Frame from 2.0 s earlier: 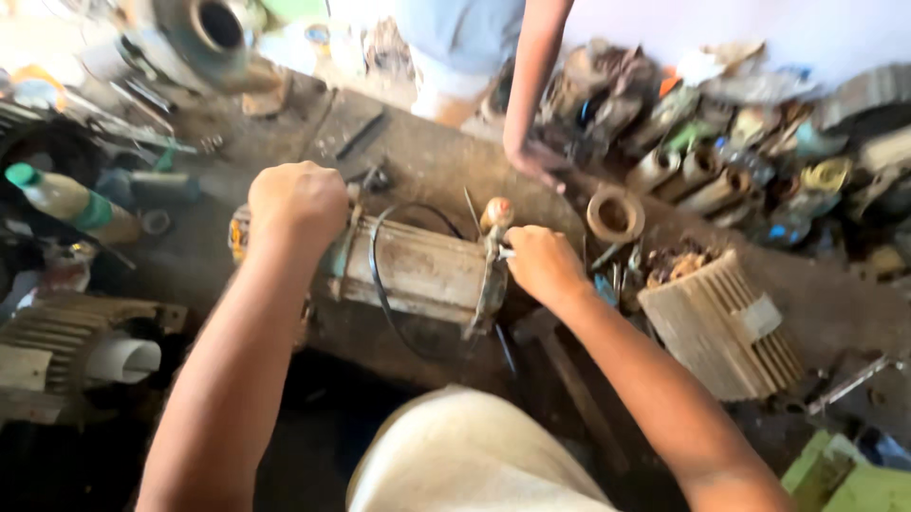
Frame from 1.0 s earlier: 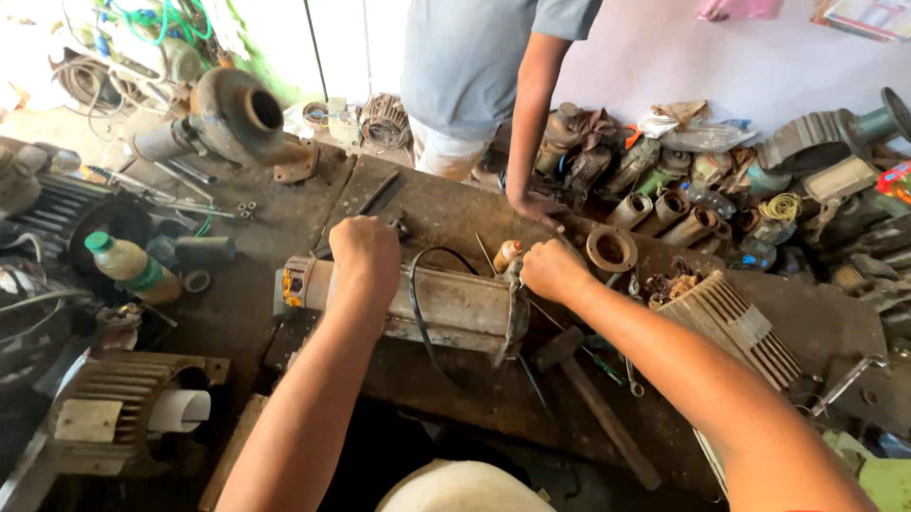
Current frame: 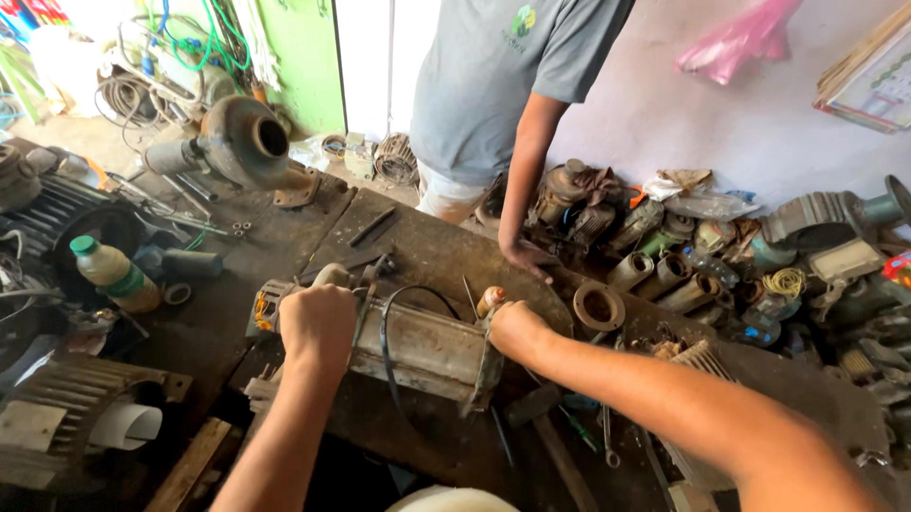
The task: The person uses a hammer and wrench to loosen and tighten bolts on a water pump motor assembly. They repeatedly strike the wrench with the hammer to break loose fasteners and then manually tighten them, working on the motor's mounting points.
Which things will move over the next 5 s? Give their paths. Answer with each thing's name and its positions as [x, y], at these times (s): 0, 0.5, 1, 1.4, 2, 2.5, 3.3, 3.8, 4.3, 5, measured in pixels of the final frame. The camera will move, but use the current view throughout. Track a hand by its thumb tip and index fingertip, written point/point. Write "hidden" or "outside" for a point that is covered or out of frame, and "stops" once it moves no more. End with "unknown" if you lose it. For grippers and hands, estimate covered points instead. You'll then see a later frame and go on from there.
silver open-end wrench: hidden hidden [507, 333] [513, 336] [506, 331] [509, 333] [509, 334] [506, 337] [507, 319] [501, 313]
left hand: [332, 307]/[332, 316] [347, 331]/[330, 329] [341, 321]/[325, 328] [334, 312]/[329, 318] [347, 260]/[347, 268] [358, 257]/[359, 261] [417, 170]/[399, 186] [382, 178]/[379, 199] [384, 185]/[383, 207] [382, 181]/[384, 197]
right hand: [507, 334]/[514, 332] [503, 332]/[511, 329] [499, 336]/[508, 315] [511, 345]/[514, 327] [494, 366]/[512, 330] [494, 367]/[512, 332] [496, 365]/[513, 331] [504, 355]/[510, 341] [515, 319]/[512, 323] [511, 308]/[503, 318]

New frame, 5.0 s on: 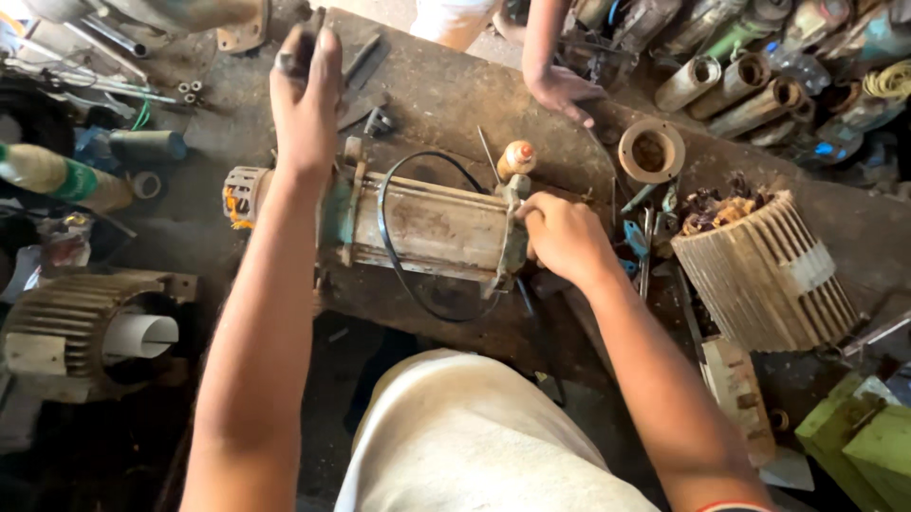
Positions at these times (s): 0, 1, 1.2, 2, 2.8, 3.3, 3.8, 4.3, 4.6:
silver open-end wrench: [521, 208] [526, 214] [528, 218] [527, 228] [567, 287] [554, 162] [584, 148] [556, 203] [503, 184]
offset ring spanner: hidden hidden hidden [324, 159] hidden hidden hidden hidden [356, 309]
small orange-capped bottle: [517, 159] [517, 159] [517, 159] [517, 159] [517, 159] [517, 159] [554, 151] [564, 150] [564, 150]
black power cable: [382, 213] [382, 213] [382, 213] [382, 213] [382, 213] [382, 213] [382, 213] [401, 210] [483, 219]
left hand: [320, 35]/[331, 63] [316, 37]/[326, 72] [299, 36]/[329, 96] outside/[346, 39] [148, 224]/[160, 208] [234, 368]/[206, 381] [241, 378]/[224, 391] [433, 252]/[408, 237] [489, 300]/[479, 280]
right hand: [535, 202]/[523, 212] [516, 228]/[534, 231] [517, 226]/[539, 209] [526, 234]/[543, 231] [558, 292]/[564, 281] [527, 183]/[548, 149] [548, 169]/[586, 131] [543, 205]/[525, 209] [531, 144]/[486, 171]

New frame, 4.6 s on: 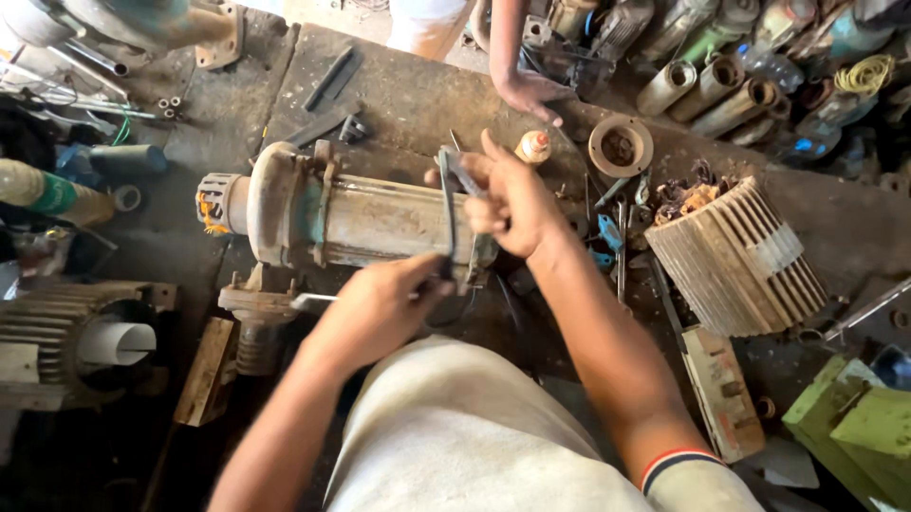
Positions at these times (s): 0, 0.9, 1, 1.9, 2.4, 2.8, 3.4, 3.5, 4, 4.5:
water pump motor assembly: [356, 218] [356, 218] [356, 218] [359, 211] [349, 215] [353, 236] [347, 236] [350, 235] [352, 209] [359, 217]
silver open-end wrench: [464, 178] [577, 221] [568, 259] [558, 268] [556, 225] [562, 208] [688, 313] [689, 316] [681, 297] [520, 242]
black power cable: [450, 213] [562, 183] [563, 308] [569, 253] [560, 239] [556, 245] [641, 348] [631, 355] [634, 220] [521, 128]
left hand: [448, 289]/[440, 271] [232, 366]/[190, 360] [221, 379]/[174, 384] [268, 341]/[256, 332] [289, 349]/[238, 350] [294, 351]/[259, 339] [290, 346]/[279, 328] [288, 345]/[279, 329] [259, 328]/[249, 340] [267, 338]/[255, 341]
right hand: [489, 138]/[448, 165] [583, 189]/[567, 193] [583, 242]/[567, 246] [559, 262]/[553, 254] [564, 213]/[553, 202] [566, 197]/[549, 189] [707, 319]/[692, 298] [699, 323]/[685, 304] [714, 300]/[692, 252] [517, 242]/[515, 229]

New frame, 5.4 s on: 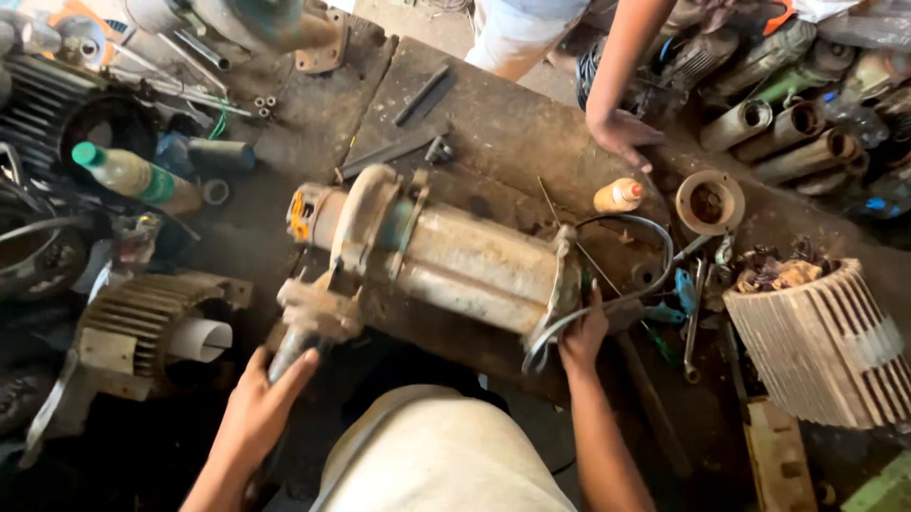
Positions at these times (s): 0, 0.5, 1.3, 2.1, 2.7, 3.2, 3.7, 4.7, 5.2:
water pump motor assembly: [434, 256] [413, 276] [423, 237] [404, 253] stops
silver open-end wrench: hidden hidden [605, 270] [473, 393] [519, 400] [516, 392] [555, 344] [537, 323] [550, 316]
offset ring spanner: hidden hidden [155, 385] [407, 415] [350, 314] [343, 307] [334, 310] [337, 305] [351, 296]
left hand: [307, 356]/[282, 361] [270, 336]/[215, 337] [296, 183]/[184, 172] [389, 440]/[384, 402] [347, 348]/[335, 315] [322, 344]/[327, 305] [338, 333]/[334, 287] [338, 329]/[336, 293] [354, 337]/[342, 293]
right hand: [581, 292]/[583, 273] [564, 301]/[569, 279] [593, 269]/[598, 270] [448, 406]/[452, 393] [505, 407]/[505, 389] [504, 398]/[505, 380] [547, 355]/[555, 329] [533, 330]/[535, 335] [529, 335]/[555, 324]

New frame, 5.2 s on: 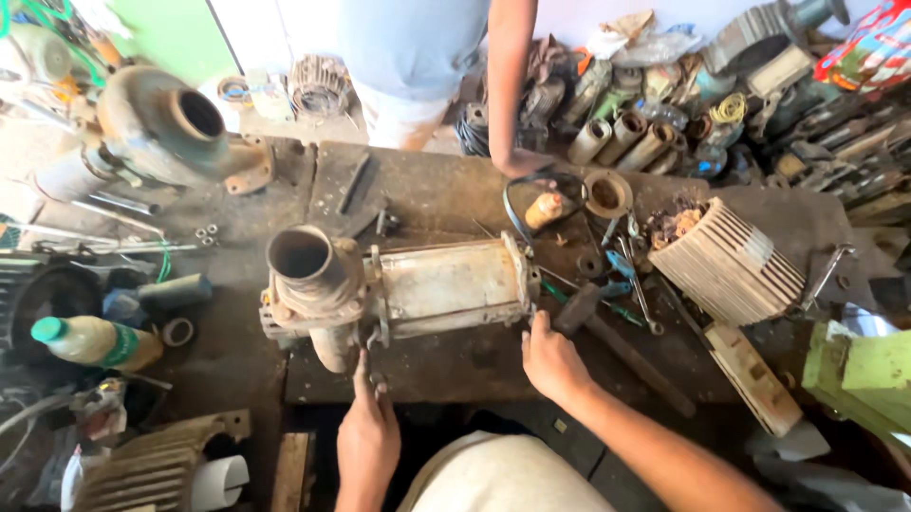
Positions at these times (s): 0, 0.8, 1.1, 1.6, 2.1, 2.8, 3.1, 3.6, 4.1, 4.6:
silver open-end wrench: [534, 314] [599, 286] [538, 332] [525, 331] [527, 330] [530, 329] [527, 319] [535, 340] [534, 315] [534, 325]
offset ring spanner: [369, 358] [366, 375] [359, 367] [359, 370] [359, 368] [360, 373] [362, 374] [372, 381] [375, 381] [365, 375]
left hand: [384, 395]/[359, 360] [378, 383]/[366, 388] [375, 381]/[358, 382] [376, 383]/[356, 379] [373, 382]/[357, 383] [376, 388]/[356, 380] [377, 386]/[360, 381] [380, 389]/[378, 388] [386, 387]/[378, 382] [377, 382]/[372, 384]
right hand: [525, 336]/[540, 320] [600, 303]/[599, 291] [541, 336]/[540, 322] [522, 337]/[525, 326] [533, 310]/[547, 312] [536, 342]/[538, 327] [531, 338]/[530, 317] [538, 347]/[540, 333] [537, 318]/[538, 312] [537, 342]/[538, 324]

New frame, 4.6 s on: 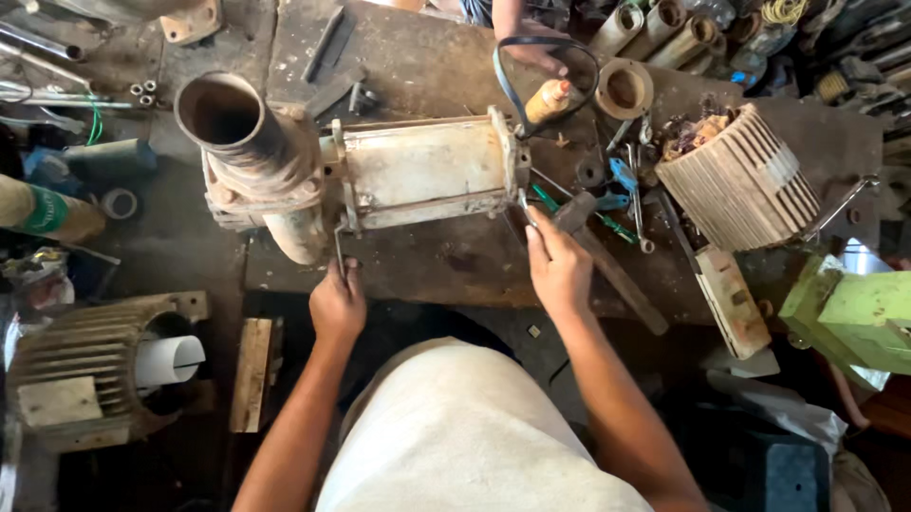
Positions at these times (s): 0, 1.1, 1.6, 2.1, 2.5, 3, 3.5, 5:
silver open-end wrench: [528, 213] [557, 227] [548, 228] [540, 238] [541, 208] [535, 223] [535, 217] [547, 235]
left hand: [353, 264]/[349, 265] [359, 270]/[356, 258] [369, 293]/[343, 276] [372, 290]/[343, 274] [366, 283]/[335, 269] [365, 281]/[342, 275] [362, 271]/[354, 270] [357, 313]/[349, 304]
right hand: [530, 232]/[533, 213] [543, 185]/[564, 201] [547, 212]/[539, 237] [545, 213]/[522, 239] [546, 219]/[541, 210] [539, 217]/[536, 212] [542, 208]/[543, 220] [543, 209]/[545, 207]

